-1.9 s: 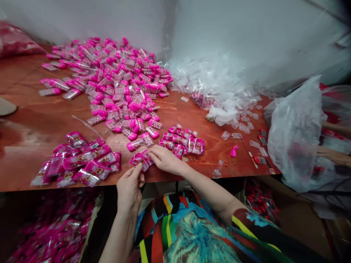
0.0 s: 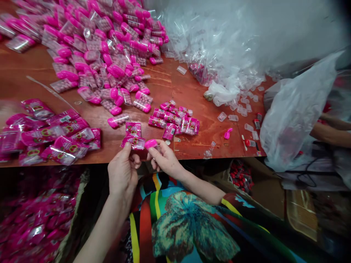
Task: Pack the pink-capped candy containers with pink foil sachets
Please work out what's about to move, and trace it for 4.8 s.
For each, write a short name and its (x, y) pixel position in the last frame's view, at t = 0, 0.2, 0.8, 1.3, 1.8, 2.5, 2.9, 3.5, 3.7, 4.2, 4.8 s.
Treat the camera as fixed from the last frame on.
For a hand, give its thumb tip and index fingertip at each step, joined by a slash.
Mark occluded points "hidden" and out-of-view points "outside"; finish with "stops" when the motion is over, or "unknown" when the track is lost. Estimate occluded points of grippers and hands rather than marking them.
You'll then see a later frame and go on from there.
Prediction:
pink printed foil sachet: (133, 143) (133, 143) (134, 145) (135, 147) (136, 146) (140, 146) (136, 143) (142, 147) (142, 146) (153, 120) (155, 121)
pink-capped candy container: (152, 146) (151, 146) (149, 150) (152, 147) (152, 150) (152, 153) (149, 151) (146, 150) (145, 148) (153, 120) (155, 121)
pink-capped candy container: (142, 106) (142, 106) (142, 106) (142, 106) (142, 106) (142, 106) (142, 106) (142, 106) (142, 106) (142, 106) (153, 127)
left hand: (135, 142)/(133, 151) (135, 142)/(133, 152) (136, 144)/(135, 154) (136, 145)/(136, 153) (137, 144)/(138, 154) (151, 148)/(149, 159) (145, 144)/(144, 160) (146, 145)/(146, 158) (149, 145)/(149, 158) (135, 141)/(137, 128) (130, 146)/(129, 140)
right hand: (148, 149)/(148, 145) (147, 149)/(149, 141) (145, 153)/(147, 143) (149, 150)/(150, 140) (148, 153)/(149, 143) (148, 155)/(144, 144) (153, 153)/(148, 143) (150, 152)/(147, 143) (150, 153)/(148, 144) (160, 131)/(157, 117) (139, 110)/(135, 100)

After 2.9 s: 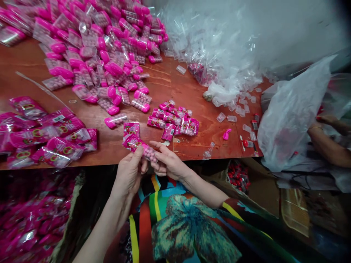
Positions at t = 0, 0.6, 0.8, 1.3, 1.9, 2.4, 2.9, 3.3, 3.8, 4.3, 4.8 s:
pink printed foil sachet: (135, 145) (141, 149) (142, 148) (154, 121) (155, 122) stops
pink-capped candy container: (149, 153) (145, 152) (144, 149) (154, 121) (155, 122) stops
pink printed foil sachet: hidden hidden hidden hidden (123, 139) (133, 154) (146, 150) (149, 152) (149, 153) (151, 151) (151, 151)
pink-capped candy container: (141, 105) (141, 105) (141, 105) (141, 105) (152, 127) (163, 147) (165, 147) (169, 150) (163, 150) (164, 149) (161, 143)
left hand: (145, 146)/(144, 162) (145, 147)/(145, 160) (149, 147)/(149, 160) (134, 142)/(136, 129) (129, 147)/(128, 142) (133, 158)/(128, 151) (150, 158)/(139, 147) (155, 157)/(149, 156) (154, 155)/(151, 165) (156, 154)/(155, 162) (153, 150)/(151, 159)
right hand: (153, 155)/(148, 145) (150, 154)/(147, 144) (150, 154)/(147, 145) (160, 132)/(157, 117) (139, 110)/(134, 100) (160, 150)/(153, 143) (157, 152)/(157, 152) (159, 151)/(160, 153) (151, 156)/(155, 147) (153, 152)/(155, 145) (150, 144)/(152, 137)

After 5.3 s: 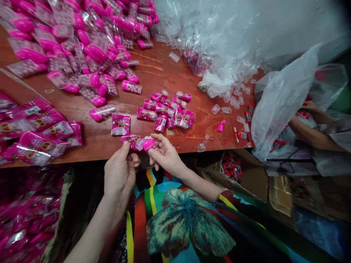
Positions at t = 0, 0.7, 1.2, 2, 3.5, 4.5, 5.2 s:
pink-capped candy container: (150, 146) (145, 151) (150, 150) (141, 146) hidden hidden hidden
pink printed foil sachet: hidden hidden hidden hidden hidden (132, 150) (124, 147)
pink-capped candy container: (102, 113) (102, 113) (102, 113) (102, 113) (101, 109) (150, 140) (152, 145)
flat stack of pink foil sachets: (121, 125) (121, 125) (121, 125) (121, 125) (113, 130) (118, 132) (118, 132)
left hand: (131, 141)/(131, 150) (133, 141)/(135, 152) (145, 145)/(142, 158) (146, 147)/(147, 158) (121, 140)/(127, 131) (136, 147)/(132, 144) (138, 149)/(130, 160)
right hand: (147, 150)/(150, 137) (143, 153)/(148, 139) (146, 156)/(149, 138) (144, 147)/(142, 138) (104, 110)/(100, 105) (147, 145)/(141, 138) (133, 146)/(132, 136)

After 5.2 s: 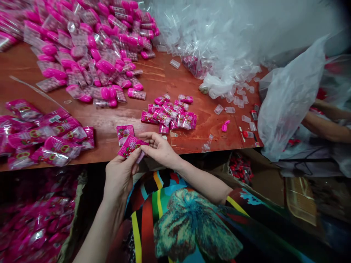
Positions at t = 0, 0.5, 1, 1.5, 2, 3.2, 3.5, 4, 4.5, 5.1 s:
pink printed foil sachet: (131, 148) (121, 151) (129, 149) (137, 150) (139, 151) (134, 151) (133, 152) (132, 150) (130, 148) (134, 149)
pink-capped candy container: (156, 146) (157, 148) (157, 149) (156, 144) (157, 143) (150, 156) (149, 155) (148, 153) (149, 156) (147, 157)
left hand: (143, 149)/(136, 159) (133, 153)/(126, 163) (139, 149)/(135, 157) (147, 152)/(143, 160) (144, 150)/(142, 162) (147, 152)/(144, 169) (147, 153)/(145, 168) (147, 152)/(143, 169) (144, 150)/(142, 164) (141, 150)/(142, 161)
right hand: (138, 147)/(137, 137) (149, 131)/(146, 127) (161, 148)/(150, 143) (145, 151)/(146, 147) (143, 151)/(148, 144) (145, 165)/(144, 143) (144, 162)/(141, 145) (144, 161)/(140, 143) (140, 168)/(144, 151) (143, 166)/(145, 153)

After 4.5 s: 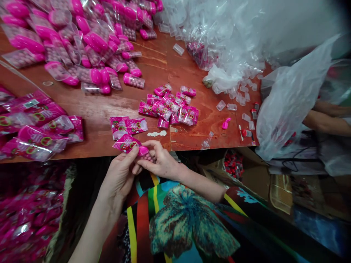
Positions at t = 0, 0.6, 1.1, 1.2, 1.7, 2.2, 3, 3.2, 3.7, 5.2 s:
pink printed foil sachet: (126, 144) (131, 144) (131, 145) (132, 144) (131, 146) (130, 140) (132, 143) (134, 143) (137, 141) hidden
pink-capped candy container: (147, 153) (145, 154) (148, 155) (149, 156) (148, 160) (144, 154) (138, 151) (138, 148) (140, 145) hidden
pink printed foil sachet: (137, 126) (137, 126) (137, 126) (137, 126) (137, 126) (137, 126) (137, 126) (137, 126) (137, 126) (119, 132)
left hand: (142, 147)/(139, 162) (138, 147)/(139, 159) (145, 149)/(143, 159) (145, 150)/(144, 158) (147, 153)/(143, 162) (143, 149)/(145, 154) (140, 150)/(144, 159) (142, 149)/(145, 157) (143, 143)/(146, 153) (117, 134)/(117, 138)
right hand: (137, 166)/(141, 147) (141, 163)/(143, 149) (140, 164)/(143, 148) (140, 165)/(143, 149) (146, 158)/(144, 142) (142, 154)/(140, 139) (143, 154)/(141, 139) (142, 157)/(142, 140) (145, 151)/(143, 139) (125, 128)/(119, 126)

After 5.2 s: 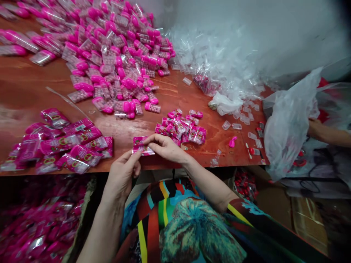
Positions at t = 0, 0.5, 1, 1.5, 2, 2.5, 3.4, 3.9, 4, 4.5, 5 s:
pink printed foil sachet: (144, 149) (132, 143) (123, 131) (127, 128) (136, 145) (158, 148) (164, 157) (173, 138) stops
pink-capped candy container: (152, 107) (152, 107) (152, 107) (149, 105) (154, 149) (165, 155) (166, 159) (173, 138) stops
left hand: (144, 151)/(142, 154) (137, 148)/(134, 160) (130, 133)/(126, 148) (133, 132)/(123, 142) (137, 144)/(133, 154) (161, 152)/(159, 158) (165, 157)/(163, 165) (143, 152)/(141, 150) (143, 152)/(141, 149) (146, 153)/(145, 156) (148, 154)/(145, 163)
right hand: (148, 146)/(144, 144) (138, 142)/(138, 133) (132, 132)/(126, 130) (152, 107)/(151, 104) (151, 152)/(150, 143) (158, 162)/(158, 146) (164, 164)/(161, 152) (145, 150)/(143, 139) (141, 150)/(140, 140) (144, 153)/(141, 144) (147, 151)/(142, 147)

